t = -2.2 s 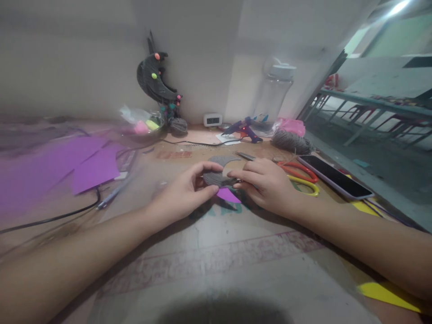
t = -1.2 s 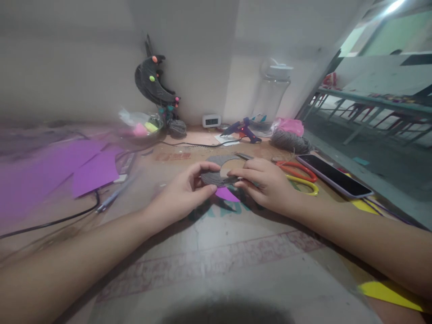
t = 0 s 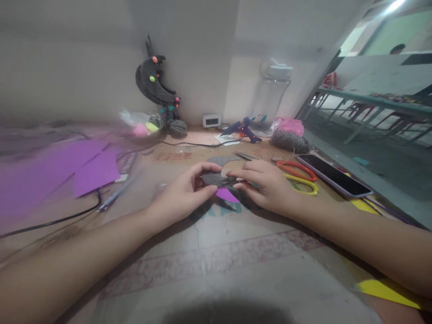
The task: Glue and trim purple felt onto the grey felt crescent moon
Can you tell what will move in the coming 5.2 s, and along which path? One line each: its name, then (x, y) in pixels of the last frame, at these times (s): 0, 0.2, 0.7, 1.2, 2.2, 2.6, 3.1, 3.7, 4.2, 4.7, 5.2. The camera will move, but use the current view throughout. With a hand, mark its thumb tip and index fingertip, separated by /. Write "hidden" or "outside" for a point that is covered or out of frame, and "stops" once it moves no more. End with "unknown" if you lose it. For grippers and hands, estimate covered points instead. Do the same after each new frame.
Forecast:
grey and purple crescent moon: (214, 179) (214, 179) (214, 178) (206, 164) (210, 166) (204, 160) (204, 162) (203, 163) (200, 161) stops
pink thread snips: (236, 182) (236, 182) (242, 175) (228, 222) stops
blue hot glue gun: (241, 129) (241, 129) (241, 129) (241, 129) (241, 129) (241, 129) (241, 129) (240, 127) (266, 123) (263, 174) (257, 176)
left hand: (220, 187)/(220, 171) (219, 187)/(220, 172) (217, 187)/(220, 171) (210, 175)/(208, 151) (216, 174)/(209, 164) (215, 172)/(211, 163) (212, 170)/(206, 161) (213, 170)/(206, 163) stops
right hand: (234, 185)/(227, 176) (235, 184)/(227, 177) (237, 179)/(229, 169) (228, 213)/(231, 196) (231, 180)/(227, 179) (230, 193)/(232, 194) (247, 156)/(246, 156) (238, 137)/(242, 132) (253, 137)/(249, 138) (249, 182)/(254, 182) (246, 184)/(255, 183)

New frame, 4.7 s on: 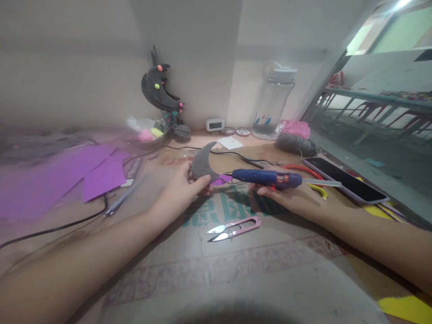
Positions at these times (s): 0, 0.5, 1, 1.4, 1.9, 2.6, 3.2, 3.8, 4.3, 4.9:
blue hot glue gun: (267, 179) (261, 181) (260, 182) (259, 183) (260, 183) (260, 181) (261, 180) (259, 174) (270, 126) (244, 129)
right hand: (253, 187)/(258, 186) (250, 189)/(259, 188) (248, 191)/(260, 190) (250, 191)/(259, 191) (251, 191)/(260, 191) (250, 191)/(260, 190) (250, 188)/(260, 188) (250, 183)/(254, 178) (262, 133)/(258, 142) (244, 138)/(248, 138)

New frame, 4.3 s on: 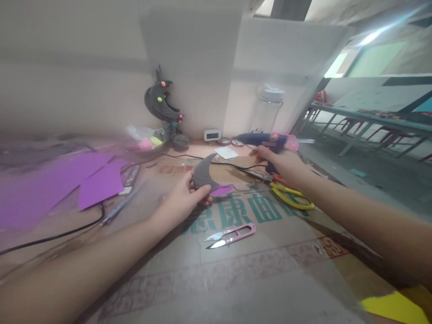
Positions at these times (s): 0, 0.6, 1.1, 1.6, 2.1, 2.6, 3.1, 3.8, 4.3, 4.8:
grey and purple crescent moon: (204, 176) (203, 175) (203, 174) (205, 178) (210, 182) (204, 179) (204, 178) (207, 181) stops
pink thread snips: (231, 236) (231, 236) (231, 236) (231, 236) (231, 236) (231, 236) (229, 238) (239, 192) stops
blue hot glue gun: (263, 140) (239, 140) (239, 145) stops
left hand: (215, 186)/(209, 178) (215, 186)/(209, 179) (215, 184)/(207, 177) (215, 188)/(210, 180) (219, 194)/(216, 181) (216, 189)/(211, 179) (216, 188)/(211, 179) (218, 191)/(214, 179) stops
right hand: (256, 146)/(253, 154) (240, 148)/(243, 149) (231, 183)/(241, 180) (236, 185)/(236, 187) (236, 181)/(236, 185) (252, 161)/(253, 167) (233, 238)/(227, 238) (238, 193)/(234, 186) (237, 195)/(234, 189) (237, 198)/(232, 192)

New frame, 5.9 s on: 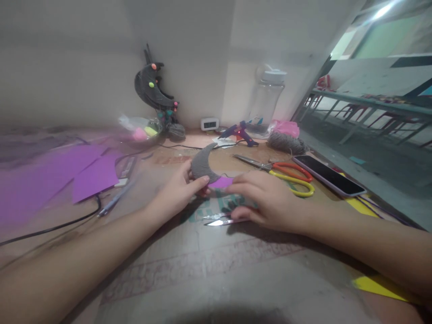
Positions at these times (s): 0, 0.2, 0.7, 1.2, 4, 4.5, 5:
grey and purple crescent moon: (202, 167) (207, 173) (211, 177) (212, 178) (205, 172) (207, 174) hidden
pink thread snips: (227, 218) (230, 219) (230, 219) (230, 219) (226, 223) (241, 175) (238, 179)
left hand: (215, 177)/(209, 166) (218, 183)/(214, 170) (219, 180)/(219, 183) (219, 183)/(220, 185) (205, 168)/(199, 186) (207, 170)/(203, 186) unknown
right hand: (228, 218)/(223, 193) (232, 185)/(227, 175) (230, 186)/(230, 190) (230, 182)/(230, 188) (228, 229)/(227, 223) (239, 177)/(230, 171) (231, 184)/(229, 175)

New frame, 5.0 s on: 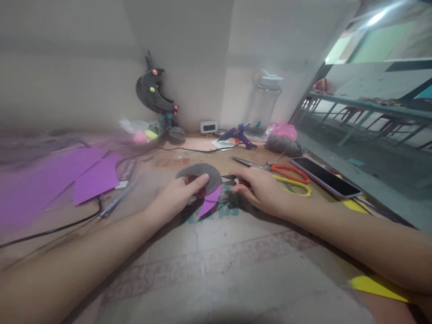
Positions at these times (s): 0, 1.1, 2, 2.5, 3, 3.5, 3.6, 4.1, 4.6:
grey and purple crescent moon: hidden (211, 179) (210, 179) (212, 182) (213, 182) (215, 183) (218, 182) (217, 186) (216, 187)
right hand: (230, 185)/(228, 177) (230, 187)/(228, 183) (229, 188)/(229, 180) (229, 189)/(229, 183) (234, 181)/(231, 177) (224, 189)/(230, 197) (225, 186)/(231, 195) (226, 188)/(230, 196) (233, 192)/(229, 185)

